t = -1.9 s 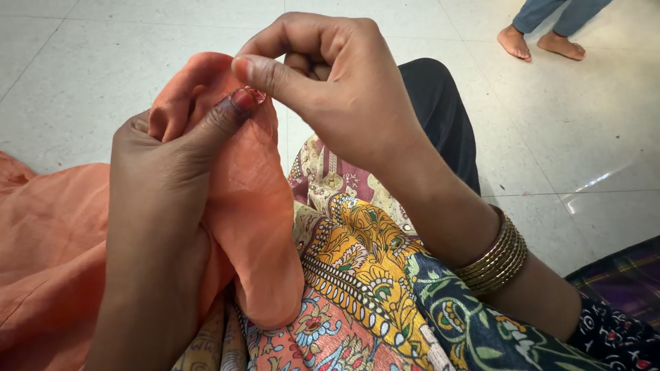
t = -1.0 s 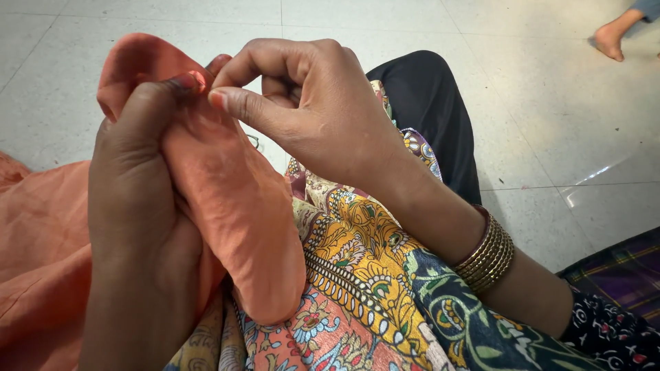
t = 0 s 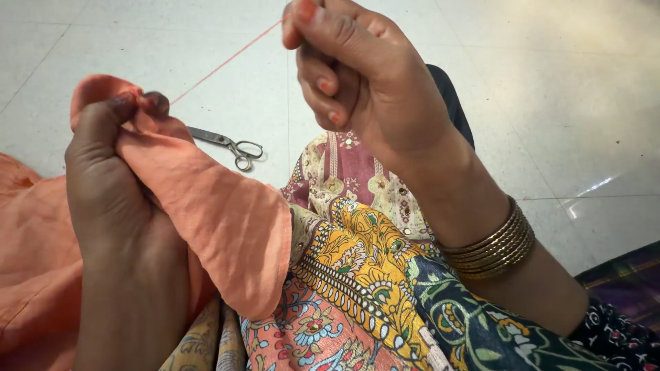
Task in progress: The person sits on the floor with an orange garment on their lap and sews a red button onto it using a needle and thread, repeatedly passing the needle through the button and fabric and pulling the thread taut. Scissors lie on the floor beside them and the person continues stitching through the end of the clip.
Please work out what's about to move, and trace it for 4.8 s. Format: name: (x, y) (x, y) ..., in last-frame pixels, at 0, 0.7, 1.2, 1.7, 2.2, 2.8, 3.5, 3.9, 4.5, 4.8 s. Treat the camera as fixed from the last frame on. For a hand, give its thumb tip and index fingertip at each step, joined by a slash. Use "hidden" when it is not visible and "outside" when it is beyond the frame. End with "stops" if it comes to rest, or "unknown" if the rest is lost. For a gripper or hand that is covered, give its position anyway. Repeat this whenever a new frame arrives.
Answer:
orange garment: (201, 201) (200, 197) (211, 198) (206, 198) (208, 195) (219, 192) (215, 192) (224, 194) (226, 198) (221, 200)
red button: (137, 96) (140, 91) (184, 73) (171, 70) (174, 67) (198, 70) (187, 70) (195, 73) (196, 78) (187, 79)
sewing needle with thread: (278, 24) (243, 66) (223, 91) (219, 78) (216, 91) (202, 87) (200, 116) (209, 99) (225, 102) (231, 86)
left hand: (125, 100)/(114, 102) (127, 95)/(128, 99) (147, 90)/(171, 88) (144, 92)/(155, 73) (142, 81)/(180, 83) (173, 83)/(185, 83) (164, 81)/(169, 81) (172, 86)/(186, 83) (176, 87)/(192, 87) (163, 90)/(175, 92)
right hand: (318, 10)/(300, 58) outside (249, 94)/(252, 85) (248, 75)/(245, 62) (241, 94)/(239, 84) (243, 96)/(226, 91) (238, 118)/(221, 110) (234, 116)/(227, 103) (242, 105)/(219, 75) (256, 77)/(238, 69)

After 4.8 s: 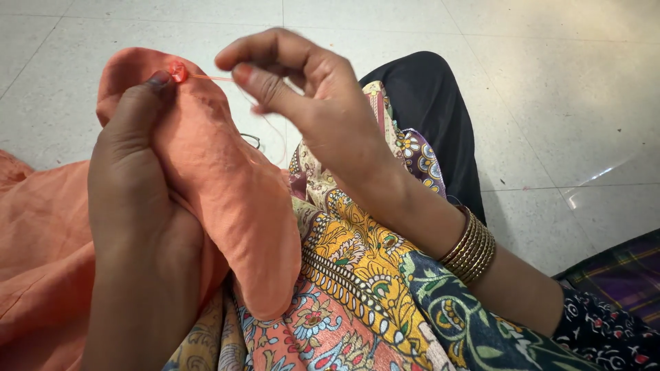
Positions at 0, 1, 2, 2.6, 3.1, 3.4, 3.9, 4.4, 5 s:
orange garment: (214, 196) (201, 187) (189, 186) (198, 193) (216, 189) (211, 188) (207, 186) (225, 191) (222, 193)
red button: (177, 72) (135, 52) (113, 50) (159, 56) (185, 58) (169, 67) (155, 65) (195, 58) (244, 27)
sewing needle with thread: (222, 78) hidden (197, 94) (235, 113) (200, 75) (192, 83) (189, 81) hidden hidden
left hand: (152, 84)/(165, 85) (113, 70)/(124, 66) (84, 81)/(133, 75) (116, 74)/(142, 67) (137, 59)/(163, 75) (142, 64)/(150, 69) (129, 75)/(142, 80) (148, 63)/(185, 62) (175, 66)/(224, 44)
right hand: (248, 70)/(230, 61) (213, 93)/(231, 109) (215, 104)/(212, 110) (239, 70)/(240, 75) (219, 94)/(214, 95) (214, 101)/(213, 108) (224, 94)/(224, 118) (200, 102)/(222, 56) (264, 47)/(240, 43)

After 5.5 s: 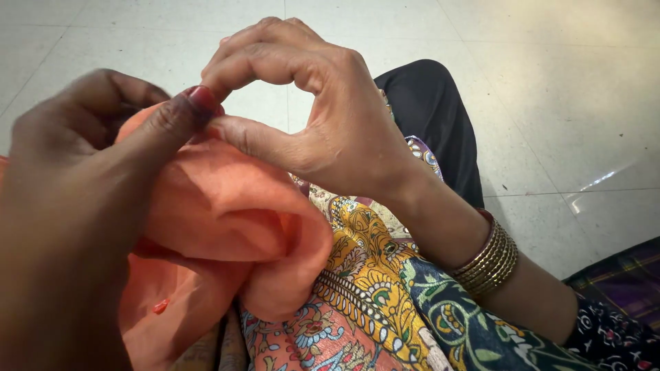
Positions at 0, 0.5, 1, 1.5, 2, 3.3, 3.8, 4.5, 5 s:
orange garment: (217, 227) (219, 228) (237, 222) (236, 229) (245, 220) (244, 223) (241, 222) stops
red button: (239, 59) (240, 88) (240, 118) (243, 116) (260, 112) (258, 125) (252, 115) (234, 112) (249, 107)
left hand: (196, 96)/(197, 126) (210, 120)/(225, 126) (214, 129)/(239, 139) (210, 117)/(229, 126) (223, 116)/(244, 122) (235, 133)/(257, 133) (229, 123)/(252, 122) (220, 109)/(230, 116) (229, 116)/(243, 112)
right hand: (227, 130)/(224, 107) (233, 133)/(216, 116) (266, 79)/(279, 146) (267, 77)/(281, 139) (269, 75)/(283, 125) (257, 76)/(282, 126) (246, 76)/(264, 119) (240, 85)/(261, 124) (249, 78)/(260, 109)

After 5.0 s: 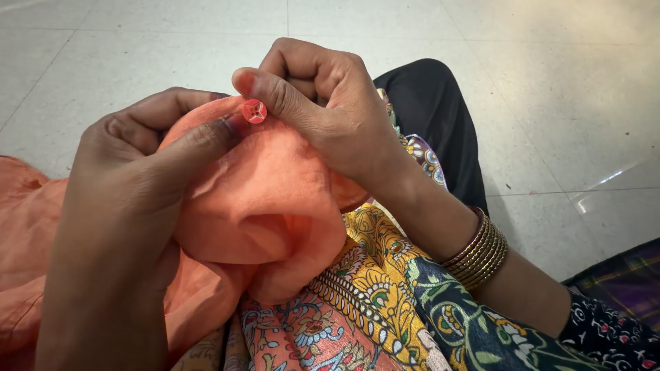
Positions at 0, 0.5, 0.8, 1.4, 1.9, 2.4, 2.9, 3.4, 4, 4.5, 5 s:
orange garment: (242, 222) (217, 210) (220, 216) (223, 216) (217, 216) (142, 203) (124, 201) (132, 202) (183, 207) (212, 211) (220, 217)
red button: (254, 111) (200, 79) (202, 80) (214, 95) (194, 90) hidden hidden hidden (86, 79) (176, 84) (201, 92)
sewing needle with thread: hidden hidden hidden (228, 94) (219, 104) (212, 145) (278, 116) (328, 60) (317, 64) (210, 61) (220, 85)
left hand: (234, 121)/(248, 116) (187, 90)/(206, 86) (185, 87)/(205, 89) (194, 101)/(213, 98) (181, 90)/(196, 93) (130, 86)/(155, 89) (88, 72)/(117, 82) (106, 69)/(134, 86) (118, 77)/(143, 100) (162, 81)/(201, 105) (195, 93)/(232, 97)
right hand: (254, 83)/(264, 113) (247, 90)/(248, 85) (229, 119)/(226, 92) (243, 102)/(238, 91) (242, 117)/(242, 114) (242, 156)/(230, 162) (286, 119)/(289, 145) (345, 61)/(335, 62) (328, 13)/(310, 20) (235, 86)/(227, 80) (241, 97)/(230, 94)

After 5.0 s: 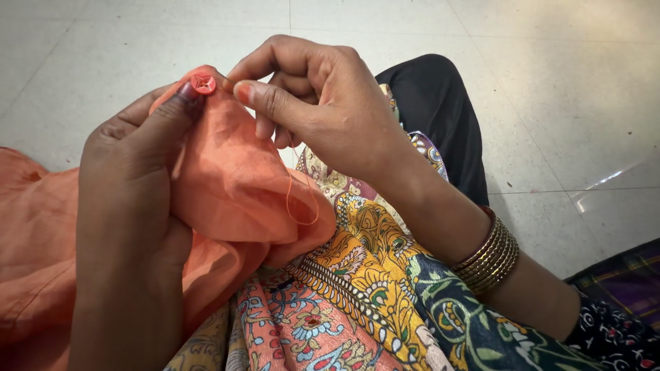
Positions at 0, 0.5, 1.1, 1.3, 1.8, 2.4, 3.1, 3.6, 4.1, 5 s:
orange garment: (222, 211) (229, 205) (228, 209) (228, 207) (228, 199) (223, 196) (219, 200) (226, 201) (230, 203) (234, 205)
red button: (203, 83) (212, 79) (213, 82) (215, 82) (226, 76) (212, 70) (198, 74) (213, 81) (220, 87) (228, 88)
sewing needle with thread: (223, 77) (227, 79) (230, 86) (232, 87) (237, 76) (226, 69) (222, 49) (220, 85) (229, 90) (236, 92)
left hand: (197, 85)/(234, 90) (200, 86)/(228, 95) (203, 82)/(220, 83) (205, 84)/(221, 84) (208, 80)/(226, 77) (176, 68)/(208, 69) (168, 76)/(197, 78) (180, 82)/(208, 80) (185, 83)/(206, 80) (200, 86)/(210, 80)
right hand: (244, 89)/(232, 86) (246, 89)/(235, 81) (246, 99)/(240, 85) (246, 99)/(241, 85) (254, 91)/(249, 80) (245, 81)/(237, 76) (245, 69)/(244, 67) (242, 92)/(240, 84) (249, 95)/(247, 92) (250, 98)/(255, 95)

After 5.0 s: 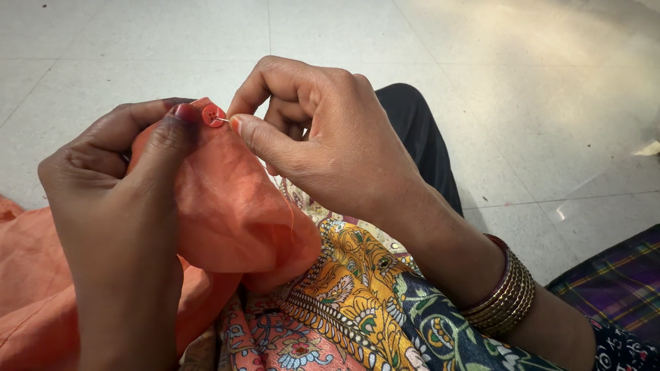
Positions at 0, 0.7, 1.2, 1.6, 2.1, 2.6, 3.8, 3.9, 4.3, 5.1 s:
orange garment: (222, 232) (218, 234) (218, 234) (219, 234) (225, 235) (204, 229) (219, 237) (219, 238) (221, 240) (215, 237)
red button: (213, 115) (209, 117) (208, 115) (213, 116) (227, 121) (181, 106) (214, 116) (218, 116) (218, 121) (201, 118)
sewing needle with thread: (222, 120) (215, 113) (221, 117) (224, 116) (233, 121) (210, 110) (204, 110) (212, 108) (240, 100) (286, 126)
left hand: (185, 115)/(196, 108) (187, 117)/(202, 112) (180, 115)/(198, 112) (184, 117)/(203, 112) (200, 123)/(210, 109) (160, 109)/(202, 111) (180, 116)/(199, 118) (186, 119)/(203, 118) (188, 120)/(203, 118) (170, 116)/(187, 120)
right hand: (237, 125)/(241, 121) (240, 112)/(223, 84) (241, 113)/(228, 81) (239, 110)/(227, 74) (240, 117)/(227, 83) (236, 105)/(223, 74) (213, 136)/(209, 109) (215, 131)/(208, 113) (248, 74)/(240, 68) (255, 80)/(237, 64)

